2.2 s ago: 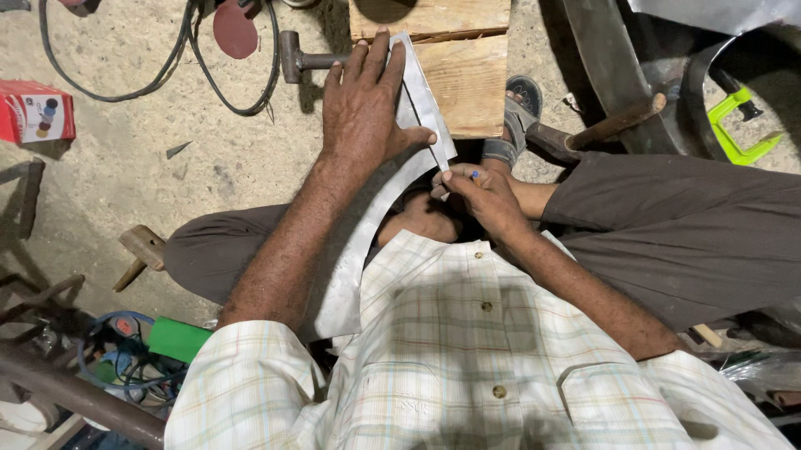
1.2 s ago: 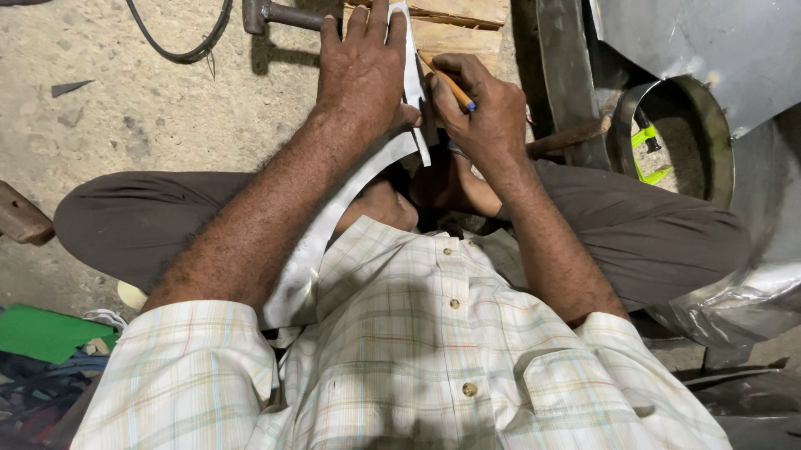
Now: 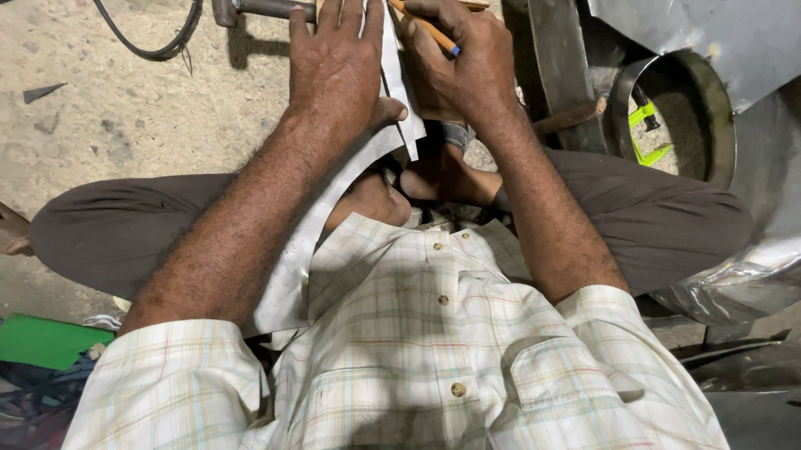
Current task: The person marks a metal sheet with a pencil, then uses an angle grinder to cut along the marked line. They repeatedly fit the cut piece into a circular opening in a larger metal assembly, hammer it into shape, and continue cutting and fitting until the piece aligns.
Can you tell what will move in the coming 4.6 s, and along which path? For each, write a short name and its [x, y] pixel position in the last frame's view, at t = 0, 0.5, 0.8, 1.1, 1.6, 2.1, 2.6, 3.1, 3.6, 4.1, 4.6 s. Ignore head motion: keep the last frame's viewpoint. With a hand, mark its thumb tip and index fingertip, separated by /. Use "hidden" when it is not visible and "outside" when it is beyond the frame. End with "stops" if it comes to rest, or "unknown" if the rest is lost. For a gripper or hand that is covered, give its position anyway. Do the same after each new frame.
curved metal sheet: [344, 175] [336, 185] [322, 199] [319, 202] [330, 201] [323, 198] [296, 202] [262, 200] [229, 214] [236, 170] [276, 138]
orange pencil with blue end: [423, 25] [422, 106] [419, 146] [425, 195] [414, 102] [510, 116] [474, 89] stops
narrow metal strip: [397, 82] [388, 97] [385, 100] [384, 105] [371, 104] [320, 79] [147, 60] stops
left hand: [401, 117]/outside [388, 130]/[357, 28] [381, 137]/[345, 55] [373, 143]/[341, 53] [385, 146]/[359, 41] [337, 133]/[290, 32] [282, 170]/[263, 150] [241, 172]/[226, 188] [193, 190]/[200, 188] [195, 173]/[207, 172] [217, 152]/[221, 151]
right hand: [411, 26]/[410, 4] [405, 112]/[409, 95] [401, 159]/[405, 142] [415, 208]/[412, 193] [409, 109]/[414, 87] [500, 117]/[503, 101] [477, 102]/[504, 37] outside outside outside outside

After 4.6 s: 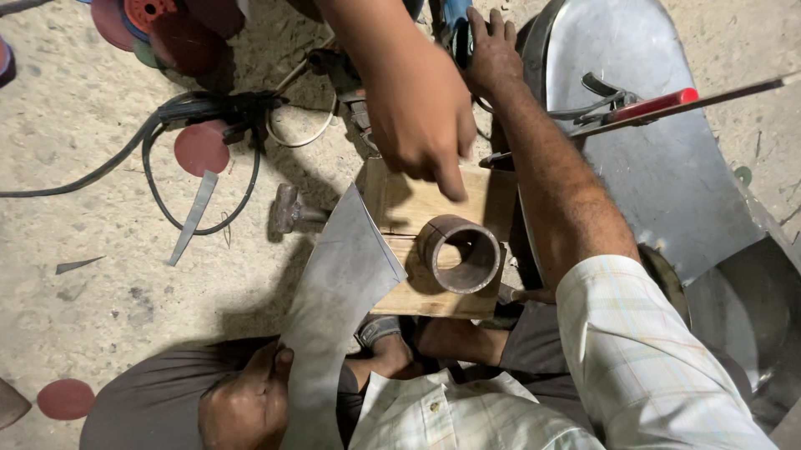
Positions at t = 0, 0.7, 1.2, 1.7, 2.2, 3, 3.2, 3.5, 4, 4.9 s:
curved metal sheet: [325, 319] [331, 344] outside outside outside outside outside [344, 432] [344, 432] [357, 417]
short steel pipe: [459, 254] [459, 254] [459, 254] [459, 254] [459, 254] [459, 254] [459, 254] [454, 253] [342, 259] [269, 316]
blue angle grinder: [458, 22] [469, 39] [659, 190] outside outside [745, 445] [706, 436] [662, 427] [560, 398] [595, 436]
left hand: [281, 354]/[278, 343] [303, 339]/[294, 330] [356, 384]/[314, 346] outside unknown
right hand: [441, 74]/outside [479, 100]/[497, 54] outside/[743, 386] outside outside outside outside outside outside/[564, 422] outside

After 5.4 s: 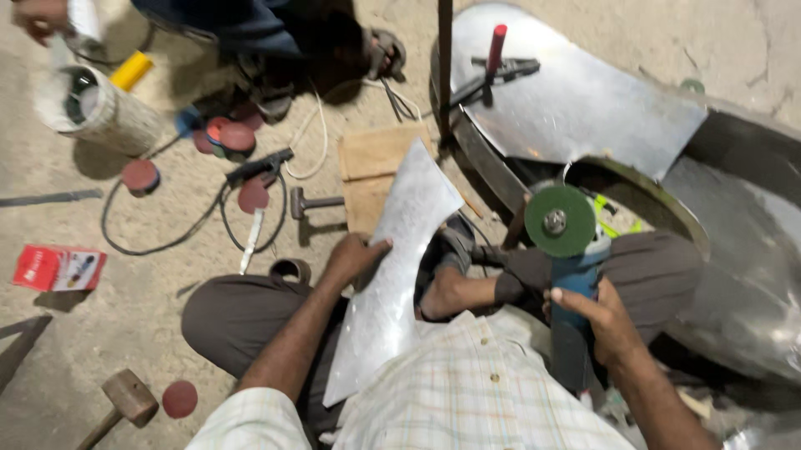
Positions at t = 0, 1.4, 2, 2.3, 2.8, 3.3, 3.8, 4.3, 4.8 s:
curved metal sheet: [394, 265] [414, 225] [412, 225] [414, 226] stops
blue angle grinder: [572, 288] [566, 243] [542, 253] [543, 244] [538, 236] [540, 235] [542, 234] [541, 234] [538, 229]
left hand: [392, 242]/[378, 247] [414, 228]/[392, 193] [413, 232]/[393, 185] [415, 230]/[391, 185] [423, 227]/[400, 182] stops
right hand: [562, 292]/[559, 280] [599, 217]/[554, 240] [527, 263]/[535, 244] [528, 249]/[538, 236] [523, 243]/[533, 231] [525, 243]/[539, 231] [526, 243]/[538, 231] [526, 243]/[539, 231] [521, 237]/[535, 222]

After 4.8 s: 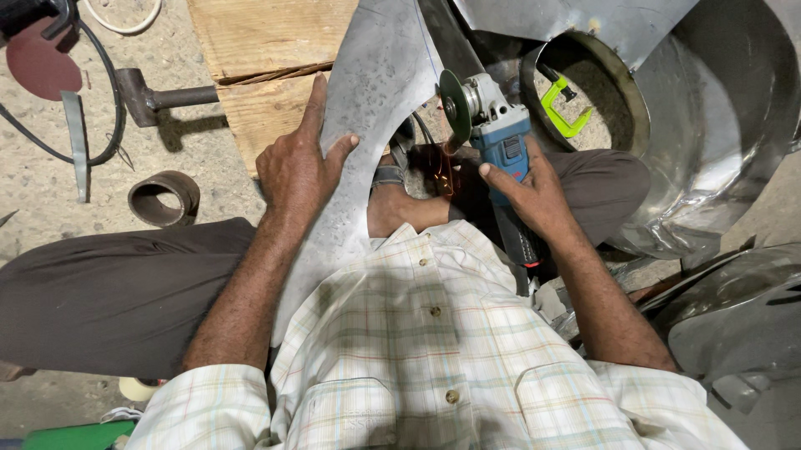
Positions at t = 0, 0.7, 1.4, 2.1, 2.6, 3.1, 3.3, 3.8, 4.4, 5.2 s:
curved metal sheet: [355, 165] [354, 165] [356, 162] [357, 147] [362, 120] [365, 117] [365, 116] [355, 116] [353, 123] [353, 128]
blue angle grinder: [507, 154] [503, 151] [551, 115] [682, 70] [514, 128] [515, 108] [515, 109] [505, 107] [499, 110] [497, 115]
left hand: [358, 147]/[316, 79] [355, 146]/[313, 79] [356, 142]/[315, 76] [354, 129]/[311, 64] [360, 129]/[315, 66] [364, 115]/[316, 46] [362, 116]/[315, 47] [354, 116]/[310, 46] [353, 121]/[310, 52] [355, 131]/[311, 67]
right hand: [487, 168]/[502, 138] [483, 166]/[500, 137] [539, 144]/[571, 100] [646, 87]/[674, 42] [501, 143]/[510, 110] [502, 117]/[513, 91] [500, 117]/[511, 90] [486, 118]/[501, 91] [482, 122]/[497, 111] [480, 130]/[496, 110]

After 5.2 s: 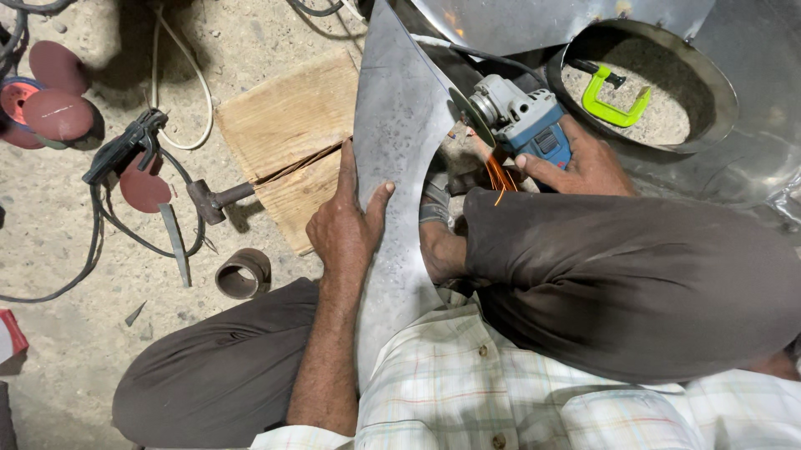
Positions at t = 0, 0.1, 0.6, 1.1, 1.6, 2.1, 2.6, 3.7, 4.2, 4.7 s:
curved metal sheet: [392, 188] [392, 187] [391, 189] [394, 190] [403, 191] [404, 189] stops
blue angle grinder: [541, 140] [541, 140] [539, 143] [538, 136] [546, 135] [544, 134] [544, 132] [547, 117] stops
left hand: [394, 190]/[342, 143] [394, 190]/[342, 144] [392, 191]/[340, 145] [397, 193]/[343, 147] [403, 193]/[350, 147] [403, 194]/[352, 147] [404, 193]/[355, 147] [407, 192]/[360, 142] stops
right hand: [524, 162]/[539, 133] [524, 163]/[541, 134] [521, 164]/[542, 145] [521, 159]/[543, 126] [529, 157]/[545, 117] [525, 154]/[543, 119] [526, 154]/[543, 118] [529, 139]/[537, 103] stops

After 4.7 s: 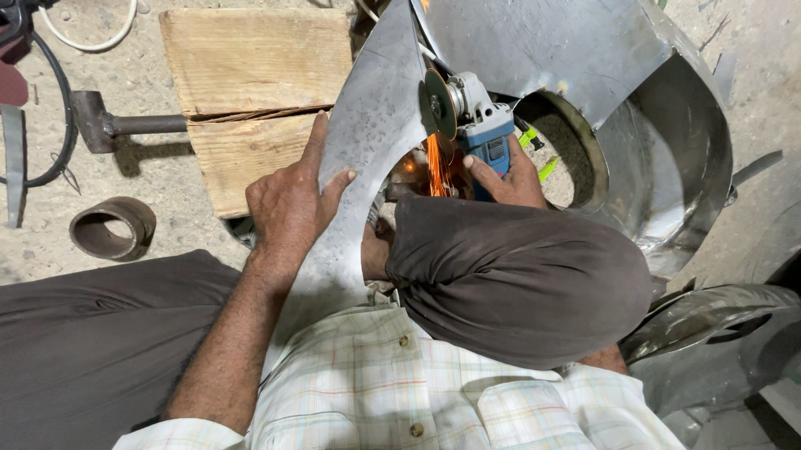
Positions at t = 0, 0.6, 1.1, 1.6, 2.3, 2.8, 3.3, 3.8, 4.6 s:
blue angle grinder: [488, 148] [487, 142] [484, 146] [478, 149] [475, 146] [475, 143] [476, 134] stops
right hand: [470, 159]/[481, 134] [468, 153]/[482, 124] [466, 158]/[480, 134] [460, 161]/[475, 146] [457, 158]/[477, 140] [457, 155]/[478, 140] [457, 148]/[474, 132] stops

